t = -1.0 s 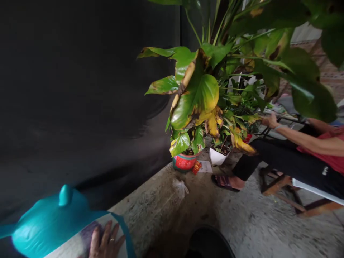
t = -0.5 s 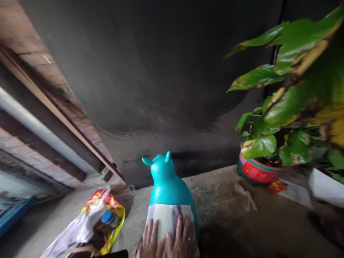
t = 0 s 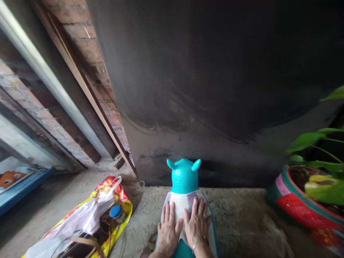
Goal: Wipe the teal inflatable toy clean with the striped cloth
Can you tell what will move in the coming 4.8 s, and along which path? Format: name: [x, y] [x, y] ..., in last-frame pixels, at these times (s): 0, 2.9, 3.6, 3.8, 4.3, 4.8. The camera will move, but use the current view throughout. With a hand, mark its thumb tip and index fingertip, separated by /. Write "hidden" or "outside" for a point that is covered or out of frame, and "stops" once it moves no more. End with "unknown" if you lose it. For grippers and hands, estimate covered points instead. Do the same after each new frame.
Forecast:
white and purple striped cloth: [184, 209] [184, 193] [188, 251] [187, 247] outside outside
left hand: [178, 220]/[172, 205] [187, 208]/[181, 191] outside/[177, 247] [170, 257]/[172, 228] outside/[184, 252] outside
right hand: [187, 210]/[196, 199] [198, 198]/[194, 191] [216, 249]/[211, 245] [212, 238]/[206, 233] outside outside

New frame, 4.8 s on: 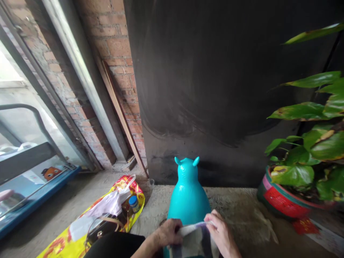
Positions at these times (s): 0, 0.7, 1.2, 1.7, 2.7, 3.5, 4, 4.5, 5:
white and purple striped cloth: [193, 239] [190, 195] [189, 222] [188, 211] [190, 215] [188, 211] [188, 199] [187, 205] [186, 209]
left hand: [180, 243]/[181, 234] [171, 189]/[170, 188] [170, 236]/[173, 227] [185, 219]/[179, 208] [182, 218]/[180, 207] [182, 217]/[178, 206] [180, 198]/[177, 193] [178, 210]/[175, 205] [177, 211]/[174, 206]
right hand: [209, 222]/[206, 225] [206, 186]/[208, 189] [211, 245]/[206, 236] [192, 215]/[191, 205] [193, 223]/[197, 213] unknown

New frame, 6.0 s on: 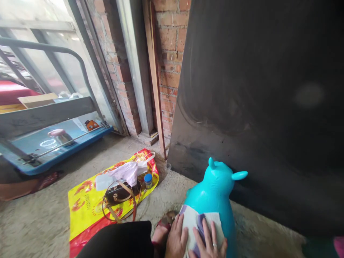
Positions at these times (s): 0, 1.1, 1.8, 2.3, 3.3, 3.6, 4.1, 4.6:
white and purple striped cloth: [198, 228] [197, 232] [201, 226] [204, 219] [209, 232] [212, 215] [215, 220] [207, 225]
left hand: [185, 228]/[182, 216] [186, 239]/[183, 224] [189, 236]/[186, 219] [195, 227]/[191, 210] [208, 246]/[211, 222] [212, 230]/[211, 212] [210, 231]/[214, 214] [199, 235]/[202, 216]

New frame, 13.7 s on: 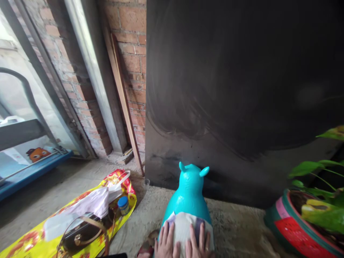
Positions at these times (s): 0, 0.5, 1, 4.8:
white and purple striped cloth: [184, 231] [184, 217] [184, 240] [180, 235]
left hand: [176, 244]/[173, 226] [175, 228]/[171, 214] [172, 256]/[169, 237] [169, 242]/[165, 227]

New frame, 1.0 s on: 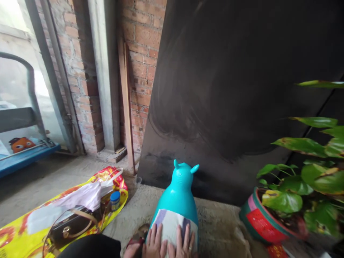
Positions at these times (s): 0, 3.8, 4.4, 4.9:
white and purple striped cloth: [173, 228] [170, 224] [173, 221] [176, 236]
left hand: [162, 242]/[159, 227] [160, 230]/[156, 219] [163, 227]/[161, 214] [171, 250]/[169, 227]

